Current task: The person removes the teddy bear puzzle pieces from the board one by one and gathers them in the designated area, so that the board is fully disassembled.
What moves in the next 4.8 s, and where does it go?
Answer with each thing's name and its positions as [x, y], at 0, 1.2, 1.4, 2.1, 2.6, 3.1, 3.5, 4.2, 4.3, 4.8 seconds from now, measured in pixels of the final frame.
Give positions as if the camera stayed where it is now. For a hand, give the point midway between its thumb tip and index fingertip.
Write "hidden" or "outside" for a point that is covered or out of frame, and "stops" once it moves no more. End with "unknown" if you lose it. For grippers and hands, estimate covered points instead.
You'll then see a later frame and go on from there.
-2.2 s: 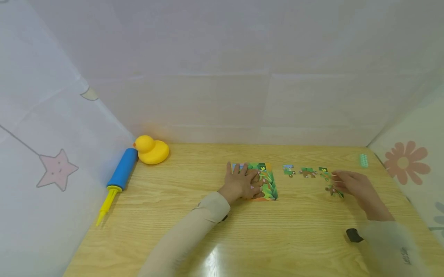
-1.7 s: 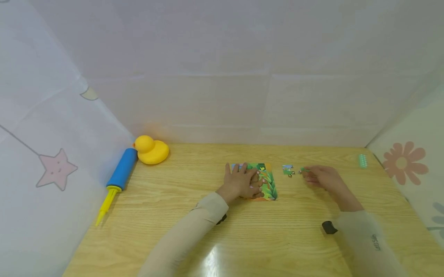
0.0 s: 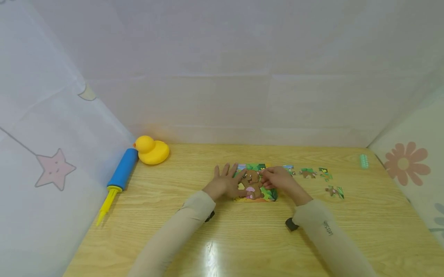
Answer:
brown bear-face center puzzle piece: [253, 179] [253, 180] [253, 180] [270, 178] [294, 177] [311, 185] [313, 186] stops
right hand: [254, 174] [251, 174] [250, 174] [268, 170] [291, 172] [310, 181] [311, 184] [312, 180] [313, 180] [315, 176]

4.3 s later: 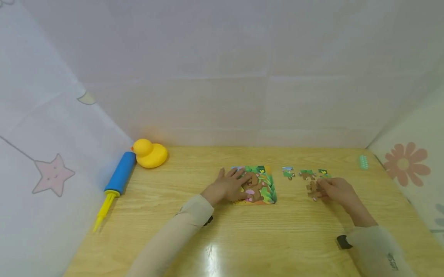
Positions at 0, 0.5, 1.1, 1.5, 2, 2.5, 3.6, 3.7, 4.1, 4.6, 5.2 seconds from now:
puzzle edge piece with brown bear paw: hidden hidden [239, 183] [239, 183] [239, 183] [239, 183] [239, 183] [239, 183] [239, 182] [241, 182] [252, 180]
right hand: [312, 182] [314, 177] [282, 173] [263, 171] [248, 174] [240, 179] [239, 177] [239, 177] [238, 178] [238, 178] [248, 174]

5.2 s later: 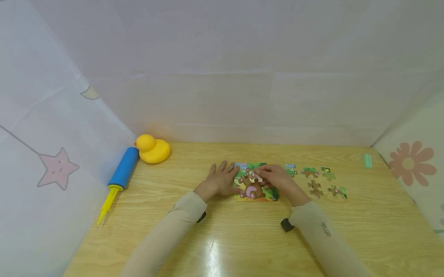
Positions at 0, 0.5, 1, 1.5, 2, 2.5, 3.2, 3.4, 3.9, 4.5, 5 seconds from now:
puzzle edge piece with brown bear paw: [255, 178] [270, 178] [290, 180] [300, 183] [298, 185] stops
right hand: [250, 171] [267, 172] [284, 175] [295, 178] [294, 179] [296, 176] [298, 175] [299, 175] [277, 179] [263, 180] [263, 180]

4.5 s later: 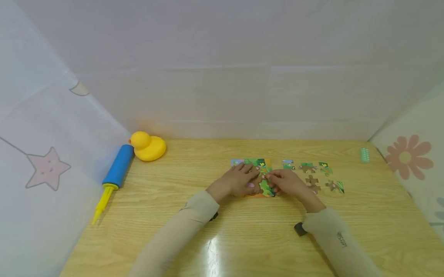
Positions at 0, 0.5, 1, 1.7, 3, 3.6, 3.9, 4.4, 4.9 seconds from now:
green leafy corner puzzle piece: [267, 189] [267, 188] [267, 188] [267, 188] [314, 191] [339, 203] [344, 206] stops
right hand: [261, 177] [261, 177] [261, 176] [262, 178] [307, 179] [331, 191] [338, 192] [341, 191] [345, 187]

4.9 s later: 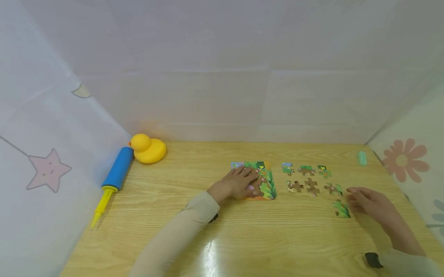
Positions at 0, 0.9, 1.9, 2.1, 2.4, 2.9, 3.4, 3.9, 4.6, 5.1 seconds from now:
left hand: [253, 182] [248, 182] [243, 180] unknown
right hand: [344, 189] [298, 170] [256, 176] [253, 176] [252, 176] [251, 177] [252, 177] [251, 177] [250, 183] [256, 179]

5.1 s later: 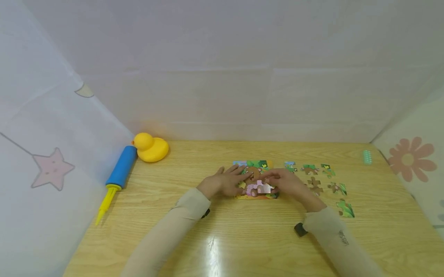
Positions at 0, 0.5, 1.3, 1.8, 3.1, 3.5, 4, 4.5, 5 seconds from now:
pink and brown bear-belly puzzle piece: [264, 188] [277, 185] [301, 186] [320, 200] [322, 204] stops
right hand: [258, 178] [272, 176] [299, 179] [316, 191] [323, 191] [325, 191] [326, 191] [302, 184] [281, 179]

